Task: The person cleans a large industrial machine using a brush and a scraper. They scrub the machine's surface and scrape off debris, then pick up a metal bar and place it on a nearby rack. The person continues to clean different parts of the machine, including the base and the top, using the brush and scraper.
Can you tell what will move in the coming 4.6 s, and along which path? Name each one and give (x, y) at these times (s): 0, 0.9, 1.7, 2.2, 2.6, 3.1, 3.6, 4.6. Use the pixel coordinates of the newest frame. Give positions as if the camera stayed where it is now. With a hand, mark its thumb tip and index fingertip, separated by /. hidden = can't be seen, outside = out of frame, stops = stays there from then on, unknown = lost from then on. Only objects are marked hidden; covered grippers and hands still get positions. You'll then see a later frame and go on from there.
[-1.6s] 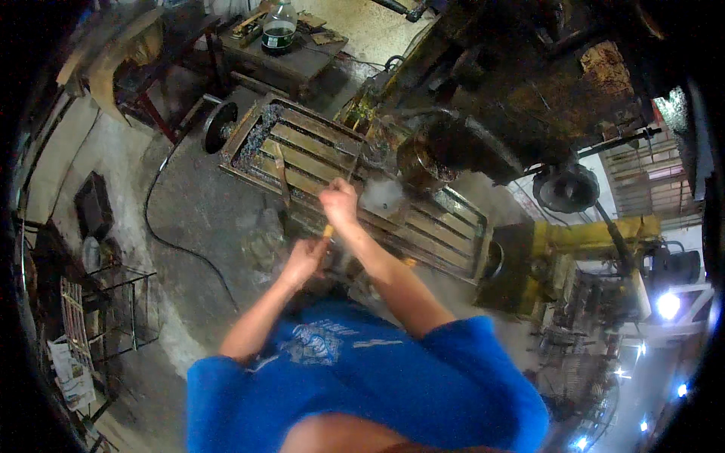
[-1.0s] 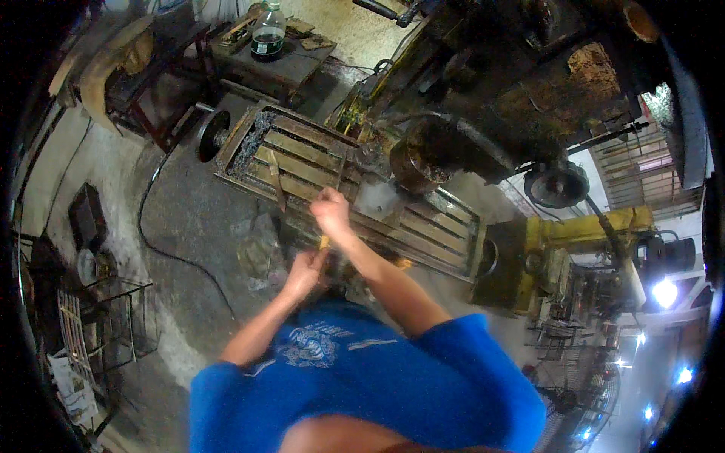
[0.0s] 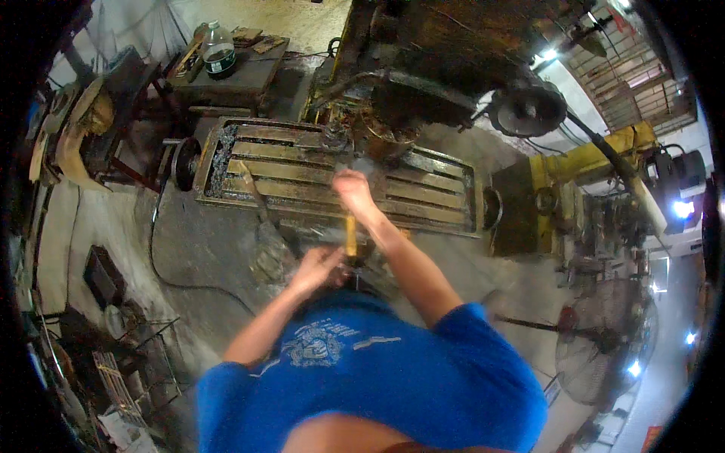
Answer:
flat metal scraper with orange handle: (348, 202) (351, 195) (439, 265) (471, 248) (451, 205) (502, 206) (460, 187) (492, 192)
air blow gun with black hose: (338, 270) (346, 253) (350, 265) (352, 282) (347, 287) (327, 282) (318, 279) (318, 279)
left hand: (338, 248)/(342, 263) (355, 229)/(357, 239) (364, 256)/(363, 259) (366, 265)/(365, 257) (348, 288)/(346, 280) (320, 284)/(321, 281) (310, 272)/(313, 268) (308, 273)/(311, 270)
right hand: (335, 189)/(335, 188) (338, 191)/(340, 191) (427, 263)/(422, 261) (461, 253)/(455, 250) (460, 213)/(459, 210) (505, 215)/(503, 212) (457, 201)/(453, 196) (486, 206)/(486, 206)

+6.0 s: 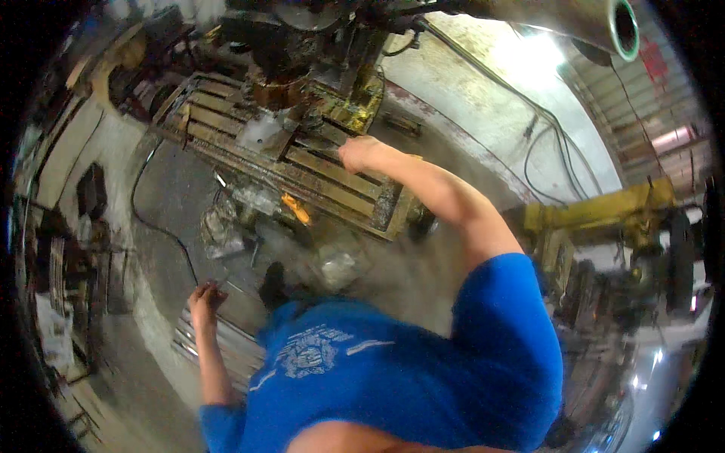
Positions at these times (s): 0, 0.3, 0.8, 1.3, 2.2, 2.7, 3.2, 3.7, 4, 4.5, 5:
flat metal scraper with orange handle: (357, 155) (383, 175) (395, 171) (462, 171) (436, 155) (436, 154) (405, 160) (392, 167) (402, 175) (410, 172) (281, 269)
air blow gun with black hose: (215, 290) (214, 312) (213, 265) (222, 261) (340, 276) (358, 250) (369, 227) (376, 221) (377, 217) (378, 209) (246, 313)
left hand: (211, 285)/(215, 282) (213, 310)/(216, 306) (211, 260)/(214, 258) (222, 254)/(224, 252) (345, 273)/(345, 272) (364, 249)/(356, 243) (375, 222)/(364, 224) (382, 210)/(369, 216) (386, 211)/(370, 213) (385, 213)/(375, 210) (245, 315)/(234, 313)
right hand: (355, 168)/(353, 164) (384, 185)/(384, 183) (394, 186)/(397, 183) (459, 185)/(452, 179) (439, 168)/(433, 163) (438, 163)/(425, 160) (413, 164)/(400, 166) (404, 175)/(393, 175) (407, 175)/(406, 175) (416, 175)/(417, 174) (291, 264)/(291, 256)

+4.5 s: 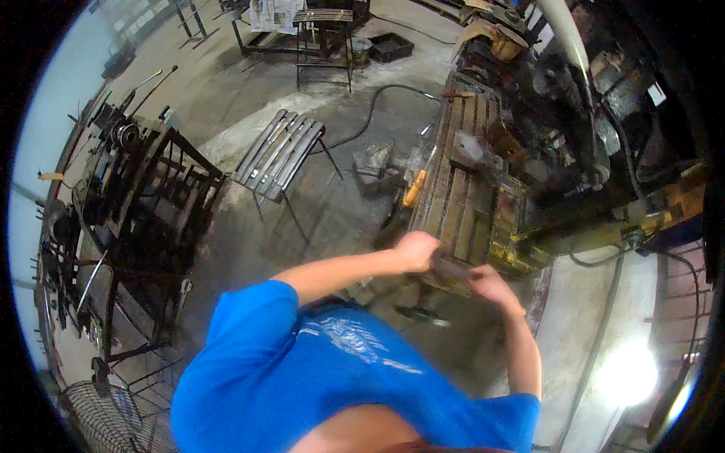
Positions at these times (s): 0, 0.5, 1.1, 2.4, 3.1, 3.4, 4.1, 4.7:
flat metal scraper with orange handle: (473, 277) (371, 148) (351, 194) (472, 273) (477, 271) (462, 272) (471, 263) (302, 33)
air blow gun with black hose: (431, 253) (329, 136) (252, 104) (396, 246) (403, 252) (402, 250) (411, 220) (237, 39)
left hand: (428, 260)/(429, 250) (328, 135)/(329, 127) (255, 107)/(255, 104) (396, 250)/(402, 239) (405, 256)/(401, 252) (405, 253)/(404, 251) (414, 229)/(417, 221) (245, 44)/(243, 47)
right hand: (472, 284)/(473, 286) (377, 153)/(383, 154) (348, 199)/(349, 201) (477, 285)/(477, 274) (483, 282)/(481, 274) (465, 280)/(461, 267) (477, 274)/(483, 271) (303, 47)/(313, 49)

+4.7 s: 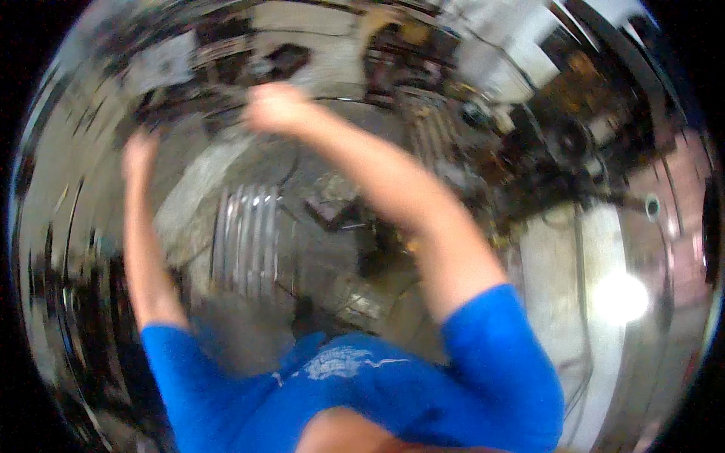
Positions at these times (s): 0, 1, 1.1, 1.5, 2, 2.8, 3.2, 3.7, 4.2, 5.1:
flat metal scraper with orange handle: (249, 111) (471, 320) (484, 316) (510, 249) (527, 261) (513, 315) (446, 325) (459, 326) (458, 329) (310, 292)
air blow gun with black hose: (149, 136) (247, 246) (246, 250) hidden hidden (246, 265) (235, 241) (237, 243) (254, 256) (155, 281)
left hand: (164, 140)/(161, 143) (251, 248)/(255, 238) (250, 253)/(254, 244) (200, 290)/(202, 284) (217, 310)/(218, 306) (251, 267)/(255, 258) (240, 244)/(244, 238) (240, 246)/(244, 240) (256, 261)/(259, 253) (160, 286)/(161, 280)
right hand: (260, 132)/(271, 129) (471, 334)/(470, 330) (482, 329)/(481, 324) (504, 254)/(505, 249) (525, 275)/(523, 269) (513, 328)/(513, 324) (444, 342)/(444, 337) (456, 340)/(455, 334) (454, 343)/(454, 338) (319, 311)/(316, 304)

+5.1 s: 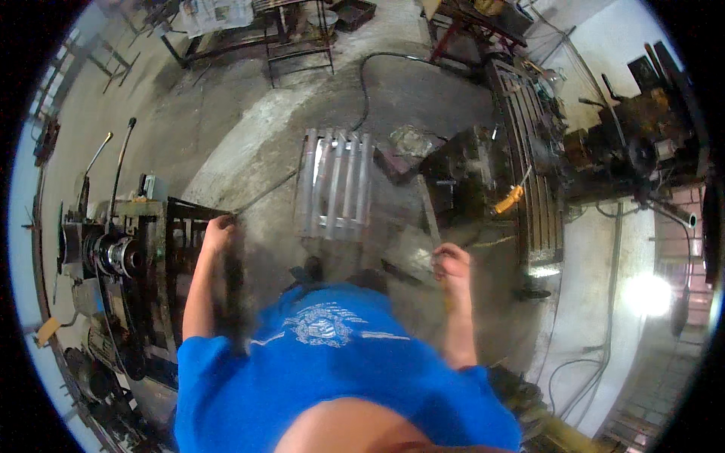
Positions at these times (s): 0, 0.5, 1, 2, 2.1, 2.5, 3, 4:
flat metal scraper with orange handle: (436, 240) (406, 209) (347, 150) (306, 15) (323, 9) (374, 6) (413, 2) (469, 17)
small wooden-handled brush: (510, 88) (510, 88) (510, 88) (510, 88) (510, 88) (510, 88) (513, 90) (531, 106)
air blow gun with black hose: (229, 221) (219, 233) (213, 139) (294, 22) (310, 17) (374, 11) (416, 6) (468, 20)
left hand: (236, 226)/(236, 219) (225, 237)/(225, 231) (215, 144)/(220, 137) (304, 17)/(312, 25) (320, 13)/(326, 21) (377, 3)/(377, 9) (418, 0)/(419, 6) (472, 17)/(472, 21)
right hand: (444, 259)/(440, 252) (407, 223)/(402, 220) (344, 154)/(341, 151) (296, 25)/(296, 27) (311, 19)/(311, 20) (388, 24)/(393, 24) (496, 99)/(500, 104) (527, 119)/(524, 127)

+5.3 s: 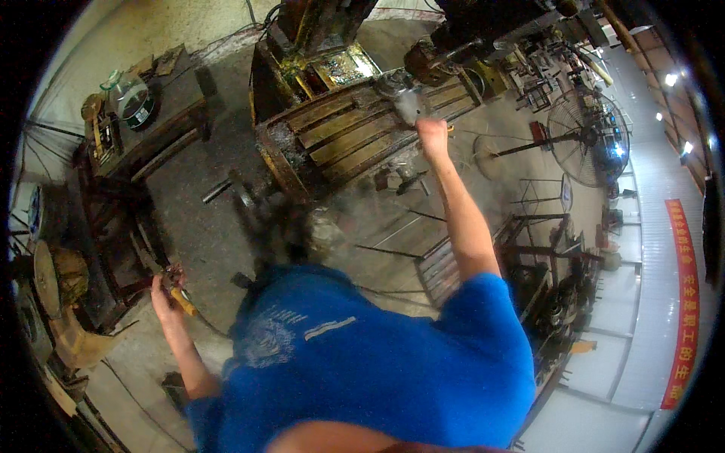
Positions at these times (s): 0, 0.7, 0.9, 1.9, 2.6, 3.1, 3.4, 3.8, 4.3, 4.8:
flat metal scraper with orange handle: (167, 283) (175, 303) (177, 301) hidden (169, 297) (172, 288) stops
small wooden-handled brush: (415, 125) (409, 109) (397, 125) (393, 121) (350, 142) (357, 158) (369, 167) (393, 169) (391, 165) (404, 154)
air blow gun with black hose: (174, 276) (181, 299) (181, 294) hidden (180, 292) (179, 282) (180, 280) (179, 277) (181, 283) (182, 284)
left hand: (160, 272)/(170, 267) (166, 296)/(173, 291) (164, 294)/(172, 289) (173, 288)/(167, 273) (161, 285)/(168, 281) (163, 279)/(169, 276) (165, 278)/(171, 275) (163, 271)/(172, 268) (164, 277)/(175, 274) (164, 279)/(174, 275)
right hand: (413, 132)/(419, 133) (408, 119)/(410, 118) (396, 123)/(399, 129) (383, 131)/(382, 132) (351, 147)/(352, 148) (361, 145)/(362, 152) (371, 167)/(367, 170) (389, 172)/(386, 169) (390, 164)/(392, 162) (403, 156)/(411, 147)

